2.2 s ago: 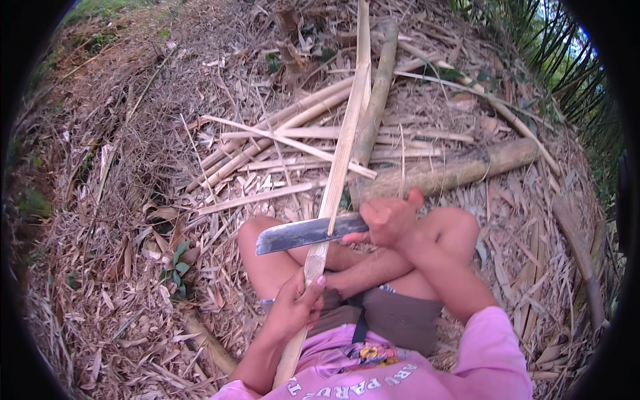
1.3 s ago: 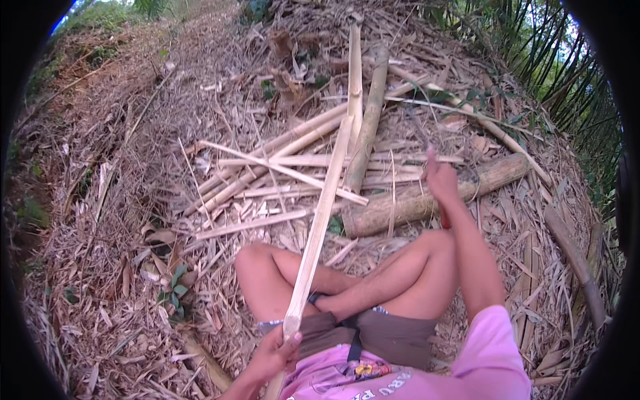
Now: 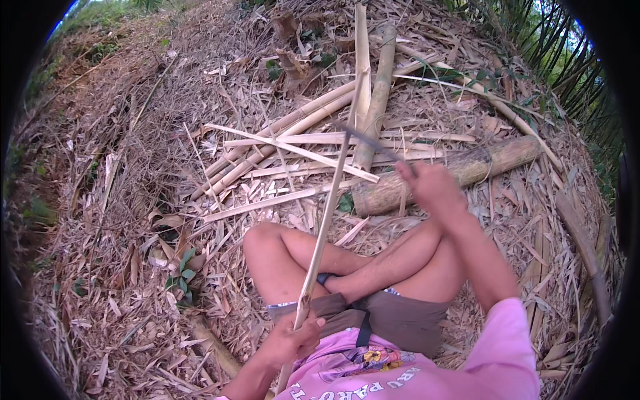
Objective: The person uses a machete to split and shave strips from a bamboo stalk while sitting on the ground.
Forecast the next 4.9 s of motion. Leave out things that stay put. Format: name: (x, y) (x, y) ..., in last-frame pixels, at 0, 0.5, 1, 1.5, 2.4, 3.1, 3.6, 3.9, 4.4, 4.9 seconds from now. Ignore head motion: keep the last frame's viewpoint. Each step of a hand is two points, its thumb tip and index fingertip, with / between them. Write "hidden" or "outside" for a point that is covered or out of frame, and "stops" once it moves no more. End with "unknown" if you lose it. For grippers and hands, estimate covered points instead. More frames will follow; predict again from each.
machete: (385, 152) (346, 203) (352, 188) (389, 135) (371, 157) (368, 169) (366, 182) (372, 188) (395, 186) (359, 193)
long flat bamboo slat: (319, 250) (329, 234) (331, 259) (335, 269) (285, 240) (295, 237) (317, 241) (332, 244) (333, 207) (313, 229)
left hand: (324, 317)/(311, 328) (336, 311)/(318, 320) (327, 334)/(312, 341) (317, 349)/(308, 359) (280, 266)/(297, 270) (293, 258)/(301, 242) (316, 269)/(325, 253) (324, 271)/(333, 260) (270, 296)/(272, 275) (167, 291)/(206, 293)
right hand: (357, 238)/(383, 226) (356, 220)/(383, 214) (367, 202)/(393, 199) (401, 152)/(418, 163) (376, 174)/(391, 178) (383, 184)/(386, 182) (352, 206)/(351, 208) (350, 212)/(354, 218) (367, 193)/(369, 200) (347, 217)/(342, 234)

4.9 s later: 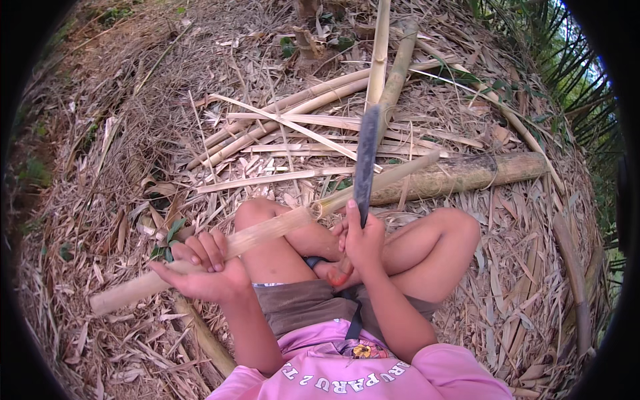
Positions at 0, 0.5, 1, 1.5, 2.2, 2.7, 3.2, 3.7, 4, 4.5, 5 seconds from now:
machete: (364, 180) (319, 220) (319, 233) (323, 235) (306, 238) (311, 237) (311, 237) (328, 225) (332, 218) (336, 216) (290, 262)
long flat bamboo slat: (312, 211) (331, 218) (334, 222) (331, 220) (326, 213) (330, 219) (331, 221) (334, 219) (327, 222) (329, 220) (325, 216)
left hand: (151, 261)/(191, 267) (176, 296)/(228, 291) (184, 305)/(233, 302) (182, 303)/(230, 301) (175, 290)/(218, 288) (182, 291)/(223, 292) (190, 293)/(228, 298) (198, 285)/(236, 289) (197, 283)/(233, 285) (197, 282)/(231, 285) (185, 288)/(219, 290)
right hand: (348, 203)/(341, 221) (333, 249)/(344, 250) (336, 254)/(351, 253) (340, 257)/(359, 257) (329, 266)/(349, 259) (333, 261)/(354, 262) (343, 253)/(357, 253) (338, 255)/(362, 253) (346, 246)/(365, 250) (354, 239)/(374, 243) (323, 277)/(342, 272)

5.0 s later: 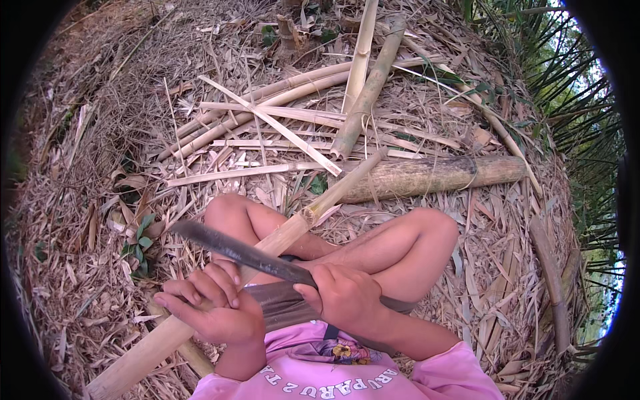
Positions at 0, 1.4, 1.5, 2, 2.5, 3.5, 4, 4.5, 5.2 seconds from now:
machete: (265, 263) (336, 191) (338, 186) (359, 179) (355, 180) (305, 229) (400, 116) (454, 95) (381, 148)
long flat bamboo slat: (304, 217) (299, 221) (298, 219) (284, 227) (313, 211) (317, 217) (334, 218) (313, 205) (318, 225)
left hand: (156, 296)/(192, 298) (156, 288)/(192, 290) (151, 291)/(185, 293) (140, 291)/(164, 295) (274, 305)/(250, 280) (295, 273)/(304, 287) (301, 288)/(309, 305) (275, 289)/(284, 303) (308, 261)/(309, 278)
right hand: (301, 280)/(320, 274) (336, 219)/(349, 226) (348, 202)/(360, 217) (332, 199)/(332, 215) (323, 208)/(322, 224) (329, 238)/(361, 228) (416, 141)/(429, 155) (457, 110)/(453, 131) (341, 186)/(349, 183)

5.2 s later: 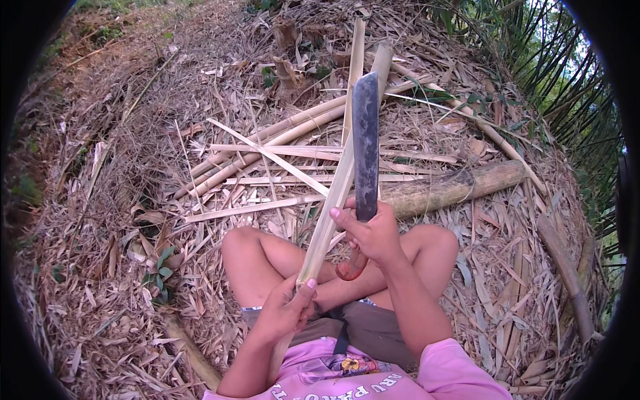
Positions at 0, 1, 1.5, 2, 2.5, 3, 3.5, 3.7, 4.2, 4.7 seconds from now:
machete: (366, 175) (326, 216) (284, 275) (275, 299) (296, 277) (308, 269) (294, 269) (329, 206) (306, 233) (362, 159)
long flat bamboo slat: (318, 248) (307, 236) (310, 233) (310, 240) (314, 240) (322, 240) (310, 239) (315, 241) (310, 231) (317, 248)
left hand: (311, 280)/(314, 296) (289, 267)/(308, 275) (293, 287)/(306, 293) (287, 293)/(297, 295) (294, 286)/(308, 297) (294, 292)/(306, 303) (284, 300)/(295, 312) (285, 314)/(295, 323) (277, 316)/(283, 323) (275, 337)/(280, 340)
right hand: (334, 212)/(342, 210) (329, 249)/(335, 248) (306, 296)/(328, 280) (295, 312)/(327, 293) (314, 290)/(353, 271) (332, 272)/(361, 261) (312, 278)/(342, 258) (342, 225)/(367, 225) (326, 231)/(357, 223) (368, 174)/(389, 179)

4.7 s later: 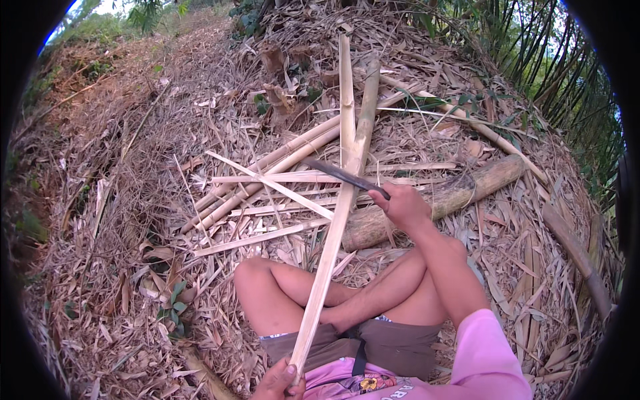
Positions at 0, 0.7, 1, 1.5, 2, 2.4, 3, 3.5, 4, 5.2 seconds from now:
machete: (358, 182) (364, 177) (323, 222) (377, 161) (339, 237) (309, 277) (391, 234) (375, 222) (313, 282) (334, 261)
long flat bamboo slat: (324, 275) (322, 272) (306, 276) (296, 254) (113, 149) (89, 206) (297, 293) (315, 290) (331, 271) (336, 273)
left hand: (293, 364)/(298, 366) (276, 377)/(280, 368) (275, 380)/(278, 382) (275, 337)/(281, 339) (123, 225)/(126, 227) (92, 202)/(112, 173) (297, 301)/(317, 292) (292, 334)/(298, 338) (319, 321)/(326, 334) (328, 327)/(328, 338)
right hand: (366, 196)/(387, 198) (372, 188)/(388, 192) (340, 216)/(355, 212) (379, 188)/(375, 208) (327, 257)/(341, 260) (307, 293)/(316, 257) (362, 242)/(366, 251) (352, 240)/(349, 246) (330, 297)/(358, 283) (350, 270)/(377, 248)

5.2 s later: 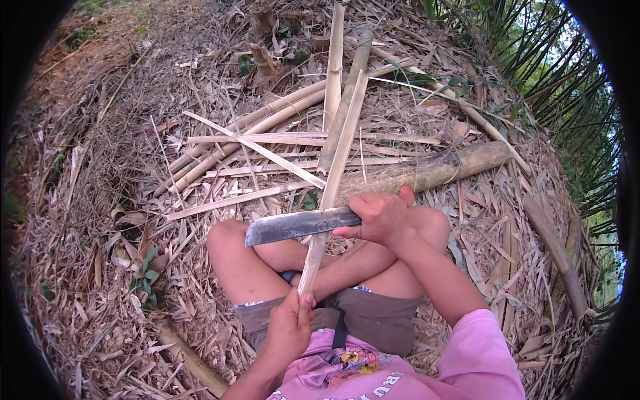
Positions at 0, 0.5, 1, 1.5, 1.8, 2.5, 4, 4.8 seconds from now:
machete: (318, 222) (301, 245) (293, 243) (283, 245) (274, 254) (289, 222) (348, 151) (320, 169)
long flat bamboo slat: (320, 235) (308, 221) (305, 216) (301, 226) (294, 221) (309, 216) (321, 234) (317, 226)
left hand: (310, 294)/(310, 306) (298, 290)/(303, 301) (295, 298)/(299, 301) (294, 299)/(300, 301) (289, 304)/(296, 305) (295, 309)/(297, 316) (295, 338)/(295, 343) (289, 343)/(292, 352)
right hand: (335, 232)/(364, 211) (322, 253)/(350, 233) (314, 250)/(340, 234) (308, 256)/(336, 239) (298, 265)/(329, 242) (318, 221)/(351, 211) (356, 179)/(384, 174) (351, 152)/(374, 148)

